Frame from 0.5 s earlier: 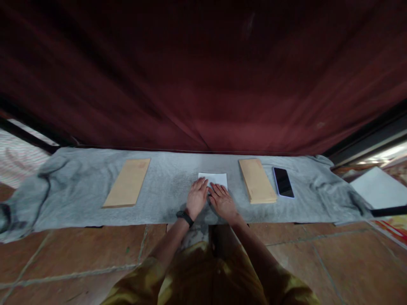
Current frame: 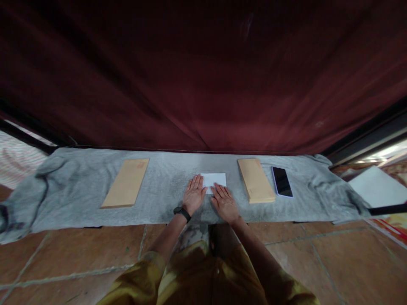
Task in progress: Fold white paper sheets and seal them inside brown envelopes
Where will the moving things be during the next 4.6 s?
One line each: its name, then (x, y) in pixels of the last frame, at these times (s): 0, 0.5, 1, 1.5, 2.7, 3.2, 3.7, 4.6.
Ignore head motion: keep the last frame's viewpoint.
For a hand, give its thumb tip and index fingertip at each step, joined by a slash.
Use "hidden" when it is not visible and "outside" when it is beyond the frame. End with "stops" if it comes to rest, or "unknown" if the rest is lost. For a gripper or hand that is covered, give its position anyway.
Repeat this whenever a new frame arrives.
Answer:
brown envelope: (127, 182) (127, 182) (127, 182) (127, 182) (127, 182) (128, 183) (129, 184) (166, 189)
left hand: (205, 189)/(203, 177) (208, 191)/(203, 178) (204, 191)/(203, 180) (203, 196)/(204, 186) (189, 200)/(187, 189) unknown
right hand: (213, 199)/(211, 188) (217, 201)/(217, 189) (214, 204)/(213, 192) (218, 205)/(217, 192) (208, 194)/(210, 182) stops

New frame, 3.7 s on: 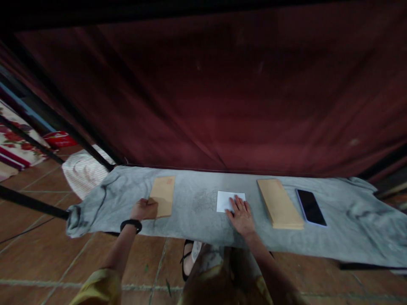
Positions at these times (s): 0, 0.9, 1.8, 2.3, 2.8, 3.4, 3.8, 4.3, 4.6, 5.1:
brown envelope: (162, 197) (191, 203) stops
left hand: (157, 204)/(153, 206) (202, 208)/(199, 207) (204, 221)/(206, 194) (205, 220)/(207, 196) (228, 226)/(226, 210) (226, 224)/(227, 212) (225, 223)/(226, 212) (223, 222)/(225, 213) stops
right hand: (229, 211)/(231, 199) (229, 211)/(232, 199) (228, 210)/(232, 199) (228, 209)/(231, 199) (227, 210)/(230, 199) (242, 212)/(239, 202) (247, 211)/(244, 201) (224, 208)/(218, 200) (221, 201)/(216, 194) (231, 220)/(227, 211)

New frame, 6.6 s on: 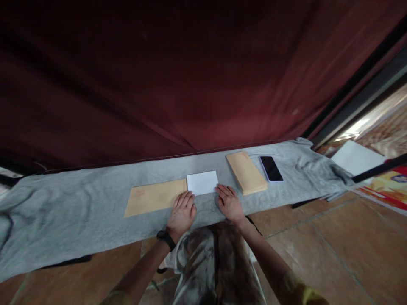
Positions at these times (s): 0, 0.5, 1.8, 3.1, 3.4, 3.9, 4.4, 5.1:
left hand: (193, 206)/(196, 197) (192, 207)/(195, 197) (196, 205)/(198, 198) (199, 193)/(194, 176) (181, 207)/(179, 181) (175, 209)/(174, 182) (179, 210)/(175, 182) (179, 209)/(175, 179)
right hand: (220, 198)/(214, 189) (222, 202)/(217, 193) (207, 203)/(201, 194) (209, 189)/(205, 179) (209, 188)/(204, 179) (203, 183)/(198, 179) (183, 189)/(184, 188) (174, 199)/(175, 200)

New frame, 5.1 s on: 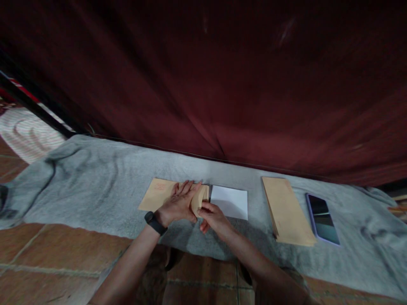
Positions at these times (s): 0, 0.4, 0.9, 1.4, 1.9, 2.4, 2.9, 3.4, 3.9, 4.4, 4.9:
folded white paper sheet: (229, 202) (229, 202) (229, 202) (229, 202) (229, 202) (229, 202) (229, 201) (227, 202) (229, 202) (238, 190) (231, 196)
brown envelope: (176, 197) (181, 201) (187, 195) (189, 195) (193, 195) (195, 196) (181, 196) (179, 195) (178, 196) (182, 196) (184, 195)
left hand: (194, 221)/(200, 184) (193, 225)/(201, 187) (200, 212)/(206, 181) (203, 211)/(210, 182) (207, 209)/(218, 184) (206, 211)/(219, 186) (194, 208)/(198, 176) (191, 207)/(195, 176) (191, 208)/(195, 176) (195, 209)/(197, 176) (198, 209)/(201, 175)
right hand: (194, 211)/(194, 210) (203, 210)/(205, 216) (209, 206)/(211, 210) (211, 209)/(211, 210) (220, 203)/(215, 198) (217, 207)/(213, 199) (244, 200)/(248, 196) (239, 203)/(244, 198) (243, 201)/(242, 201) (254, 194)/(251, 189) (246, 197)/(241, 196)

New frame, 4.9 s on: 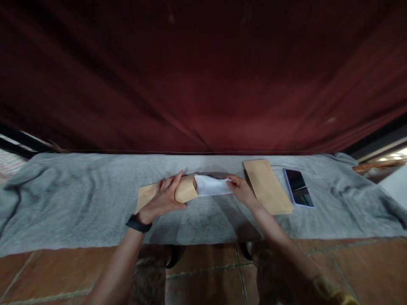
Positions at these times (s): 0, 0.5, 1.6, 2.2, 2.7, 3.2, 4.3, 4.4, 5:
brown envelope: (167, 194) (172, 193) (181, 193) (182, 193) (186, 191) (206, 169) stops
left hand: (184, 204)/(182, 172) (188, 206)/(187, 173) (193, 208)/(197, 175) (194, 208)/(198, 176) (196, 204)/(203, 177) (200, 185)/(188, 172) (209, 189)/(195, 172) (206, 188)/(195, 172) (201, 189)/(197, 175)
right hand: (228, 183)/(223, 184) (223, 185)/(219, 185) (210, 192)/(207, 195) (211, 190)/(210, 190) (212, 191)/(209, 191) (218, 185)/(216, 183) (220, 184)/(221, 184) (218, 185)/(220, 184) (217, 187)/(216, 185)

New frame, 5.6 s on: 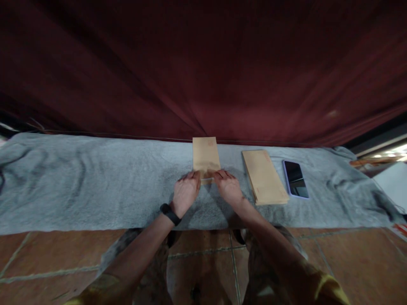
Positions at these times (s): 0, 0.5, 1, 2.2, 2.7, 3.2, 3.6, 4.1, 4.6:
left hand: (200, 181)/(201, 176) (199, 178)/(200, 179) (199, 179)/(200, 181) (200, 178)/(202, 180) (199, 179)/(201, 181) (200, 184)/(202, 182) (200, 179)/(202, 182) (200, 173)/(195, 163) (201, 172)/(199, 171)
right hand: (218, 180)/(213, 179) (217, 183)/(212, 180) (214, 185)/(208, 176) (216, 181)/(211, 174) (213, 185)/(208, 177) (217, 183)/(211, 177) (217, 178)/(212, 176) (217, 176)/(215, 170) (221, 169)/(220, 163)

